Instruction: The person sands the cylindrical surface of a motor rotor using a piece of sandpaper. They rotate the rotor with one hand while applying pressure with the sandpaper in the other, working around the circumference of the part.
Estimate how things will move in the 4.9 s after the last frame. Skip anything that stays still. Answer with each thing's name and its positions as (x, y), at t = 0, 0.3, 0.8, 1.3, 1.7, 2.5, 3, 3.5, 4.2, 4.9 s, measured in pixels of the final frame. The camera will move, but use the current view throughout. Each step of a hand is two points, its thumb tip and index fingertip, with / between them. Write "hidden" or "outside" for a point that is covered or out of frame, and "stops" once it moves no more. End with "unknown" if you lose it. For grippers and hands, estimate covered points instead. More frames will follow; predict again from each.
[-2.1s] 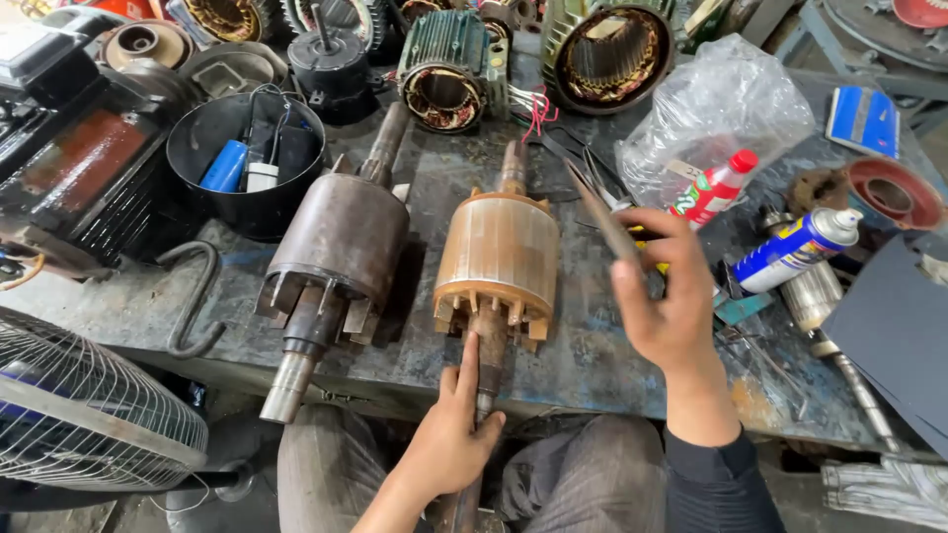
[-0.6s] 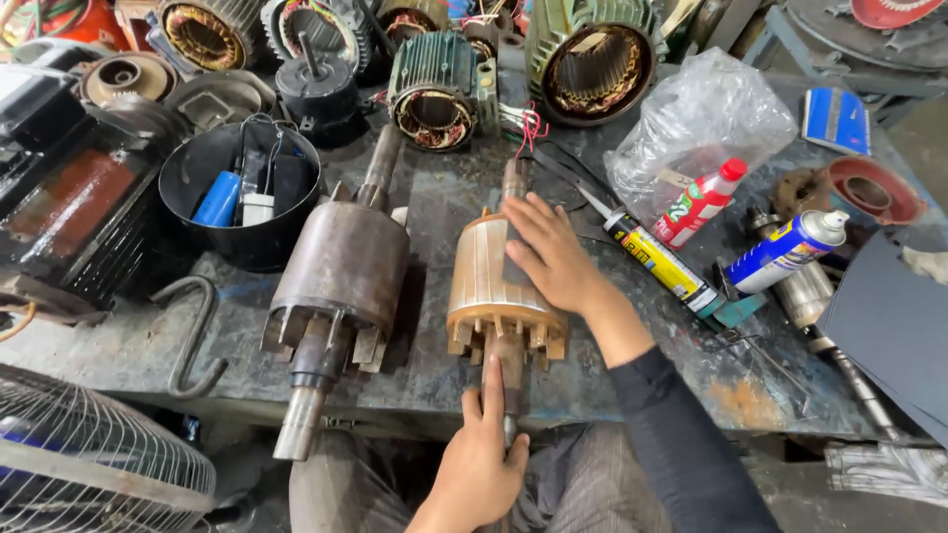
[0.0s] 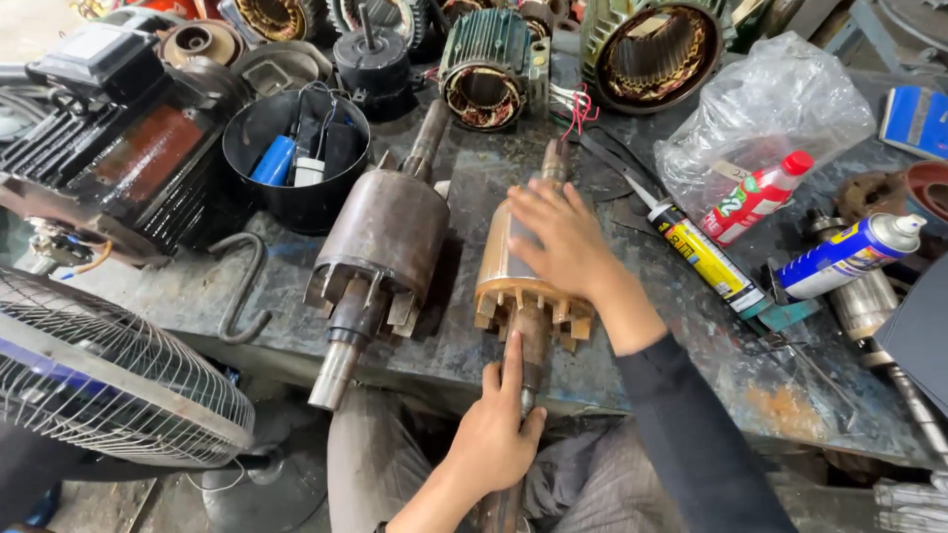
rusty orange motor rotor: (533, 259) (542, 261) (545, 259) (558, 259) (575, 264) (579, 259) stops
folded gray sandpaper piece: (529, 244) (550, 282) (551, 297) (547, 297) (579, 274) (590, 250) (605, 277) (599, 283) (576, 243) (605, 265)
left hand: (543, 409)/(516, 332) (546, 411)/(521, 332) (549, 413)/(523, 335) (572, 431)/(550, 356) (585, 439)/(577, 353) (591, 429)/(540, 349) (596, 432)/(544, 349) stops
right hand: (506, 236)/(503, 199) (532, 274)/(518, 230) (533, 303)/(517, 252) (525, 312)/(504, 271) (555, 281)/(543, 238) (574, 232)/(559, 201) (590, 263)/(573, 226) (586, 274)/(571, 232) (553, 227)/(550, 195) (578, 271)/(570, 232)

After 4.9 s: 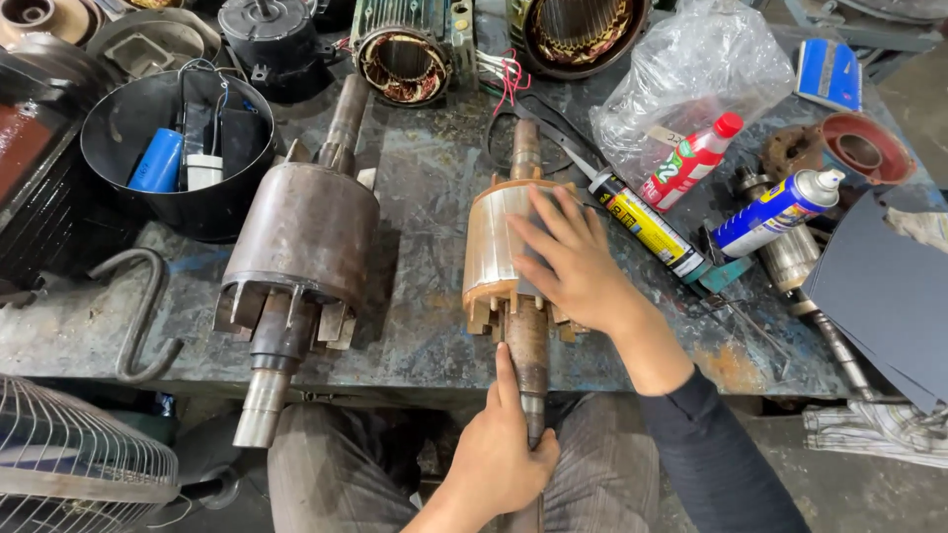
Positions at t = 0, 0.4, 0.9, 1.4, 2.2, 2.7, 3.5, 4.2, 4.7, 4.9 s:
rusty orange motor rotor: (524, 249) (517, 254) (524, 252) (523, 253) (527, 254) (532, 249) (553, 258) stops
folded gray sandpaper piece: (548, 252) (513, 234) (542, 244) (541, 259) (554, 280) (628, 315) (603, 404) (576, 435) (612, 419) (631, 378)
left hand: (556, 433)/(501, 345) (543, 433)/(487, 346) (560, 440)/(506, 348) (559, 439)/(504, 346) (562, 443)/(510, 345) (565, 434)/(510, 341) (584, 440)/(557, 360) (540, 451)/(550, 450) (559, 423)/(583, 371) (583, 430)/(592, 363)
right hand: (521, 261)/(508, 219) (476, 262)/(469, 242) (495, 274)/(486, 246) (494, 279)/(483, 229) (511, 275)/(512, 228) (602, 282)/(608, 247) (632, 392)/(638, 380) (634, 428)/(608, 422) (637, 427)/(659, 422) (634, 447)/(645, 375)

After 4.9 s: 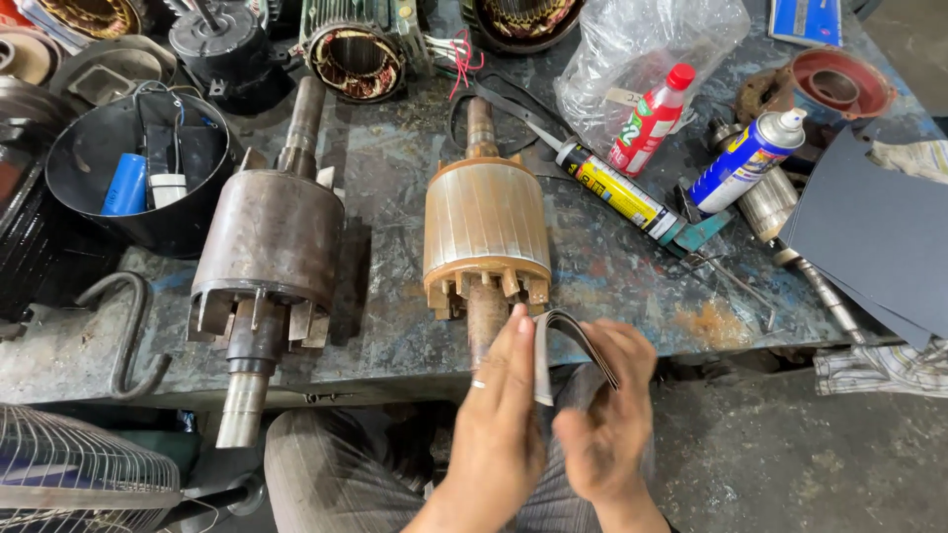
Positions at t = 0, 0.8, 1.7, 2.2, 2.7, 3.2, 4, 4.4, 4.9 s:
folded gray sandpaper piece: (570, 338) (589, 347) (549, 319) (542, 308) (530, 295) (513, 288) (512, 296) (536, 297) (555, 302)
left hand: (527, 394)/(530, 328) (537, 393)/(535, 345) (505, 395)/(496, 360) (540, 399)/(527, 399) (535, 400)/(527, 391) (537, 402)/(536, 434) (546, 396)/(544, 384) (546, 406)/(538, 394) (539, 408)/(519, 399)
right hand: (572, 405)/(588, 334) (609, 371)/(614, 317) (526, 349)/(549, 272) (519, 320)/(541, 254) (503, 314)/(521, 256) (479, 323)/(482, 268) (479, 317)/(488, 266) (514, 317)/(517, 265) (537, 311)/(537, 263)

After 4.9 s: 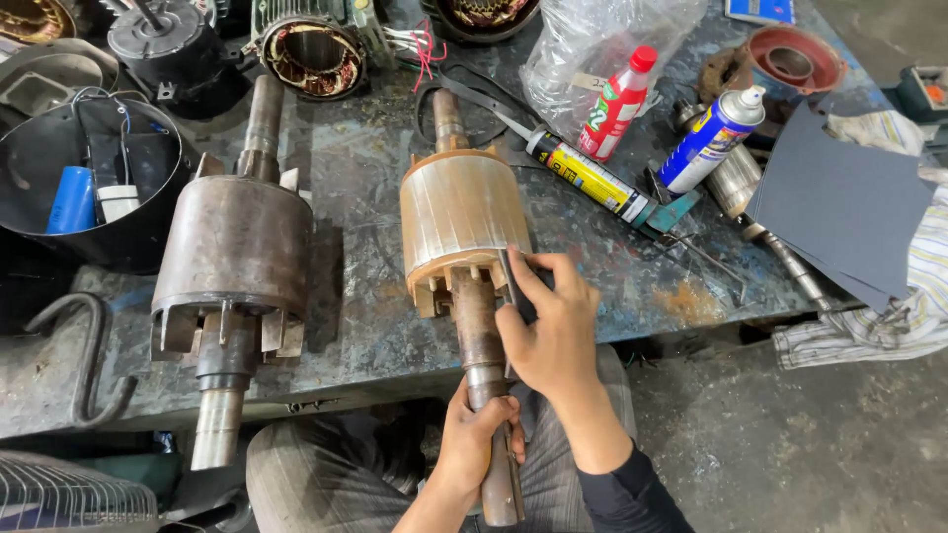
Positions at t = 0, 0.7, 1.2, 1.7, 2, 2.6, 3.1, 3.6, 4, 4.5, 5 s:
rusty orange motor rotor: (464, 221) (466, 221) (457, 221) (464, 224) (462, 222) (454, 226) (464, 225) (464, 228) (449, 242) (446, 242) (453, 242)
folded gray sandpaper piece: (526, 292) (529, 287) (505, 287) (512, 292) (551, 294) (567, 436) (530, 440) (638, 418) (686, 350) (498, 225) (536, 223)
left hand: (519, 398)/(499, 392) (523, 398)/(504, 385) (511, 396)/(501, 401) (518, 402)/(504, 397) (517, 398)/(503, 398) (510, 427)/(478, 394) (483, 164)/(473, 138) (463, 154)/(443, 144) (408, 199)/(384, 188) (448, 183)/(447, 175) (450, 181)/(447, 173)
right hand: (508, 303)/(506, 254) (518, 299)/(507, 253) (477, 293)/(494, 254) (495, 306)/(488, 263) (546, 294)/(530, 263) (586, 380)/(533, 355) (509, 400)/(448, 402) (578, 367)/(580, 406) (628, 316)/(633, 282) (471, 262)/(497, 196) (508, 262)/(514, 217)

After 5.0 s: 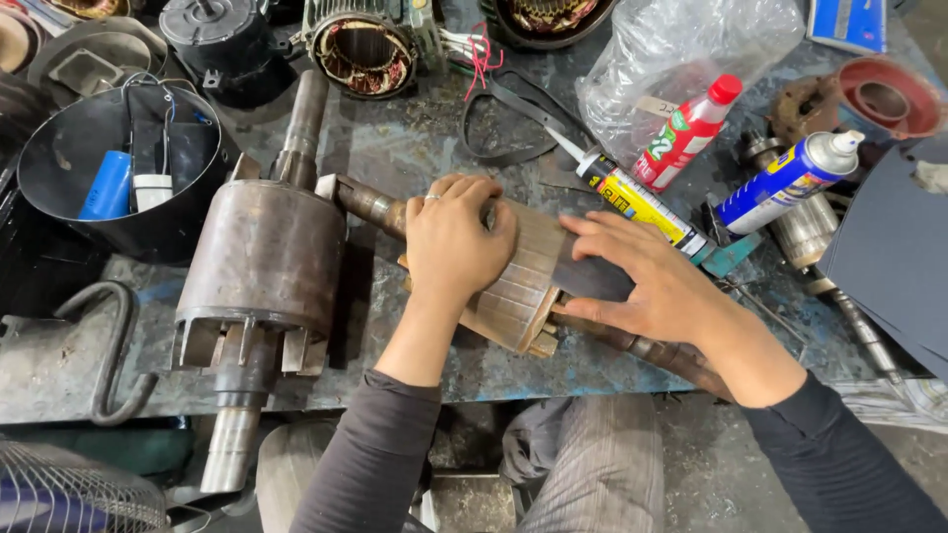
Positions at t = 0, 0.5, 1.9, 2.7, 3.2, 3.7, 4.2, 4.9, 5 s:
folded gray sandpaper piece: (595, 269) (604, 266) (592, 307) (582, 335) (580, 340) (643, 245) (610, 257) (597, 290) (598, 289)
left hand: (503, 210)/(499, 199) (504, 215)/(501, 201) (515, 196)/(512, 194) stops
right hand: (560, 309)/(571, 259) (574, 319)/(566, 264) (558, 343)/(551, 302) (540, 371)/(537, 330) (543, 379)/(535, 339) (597, 282)/(618, 214) (579, 297)/(577, 225) (572, 330)/(567, 276) (574, 323)/(567, 272)

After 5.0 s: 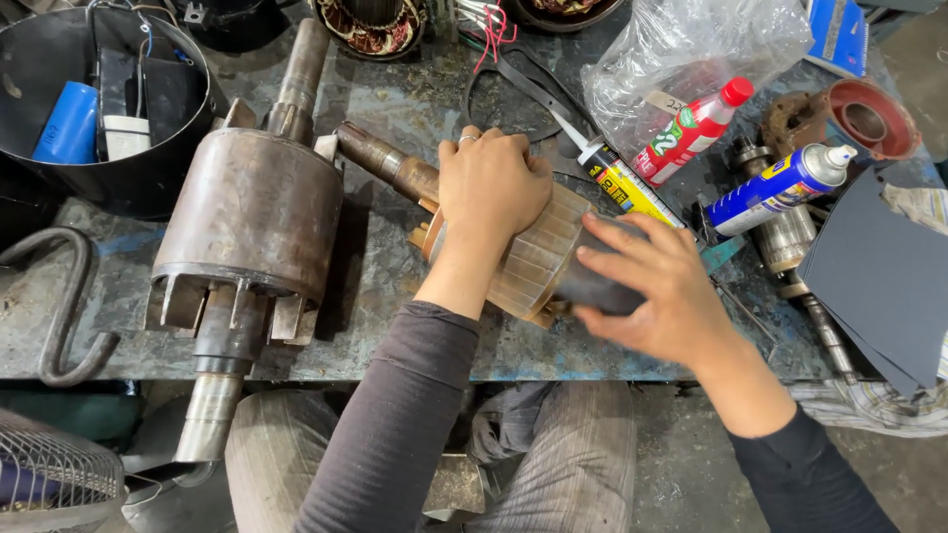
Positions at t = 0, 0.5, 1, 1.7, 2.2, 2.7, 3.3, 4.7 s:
folded gray sandpaper piece: (606, 271) (607, 260) (620, 275) (597, 296) (561, 347) (605, 262) (594, 275) (627, 206)
left hand: (528, 168)/(524, 169) (530, 169)/(524, 170) (528, 168)/(525, 169) (536, 159)/(526, 160) (538, 148)/(523, 160) (536, 151)/(530, 151) (534, 159)/(527, 160) (528, 175)/(526, 175)
right hand: (578, 304)/(577, 252) (573, 294)/(580, 246) (584, 299)/(604, 228) (565, 325)/(578, 257) (542, 367)/(549, 299) (571, 289)/(581, 237) (565, 309)/(577, 247) (604, 210)/(602, 225)

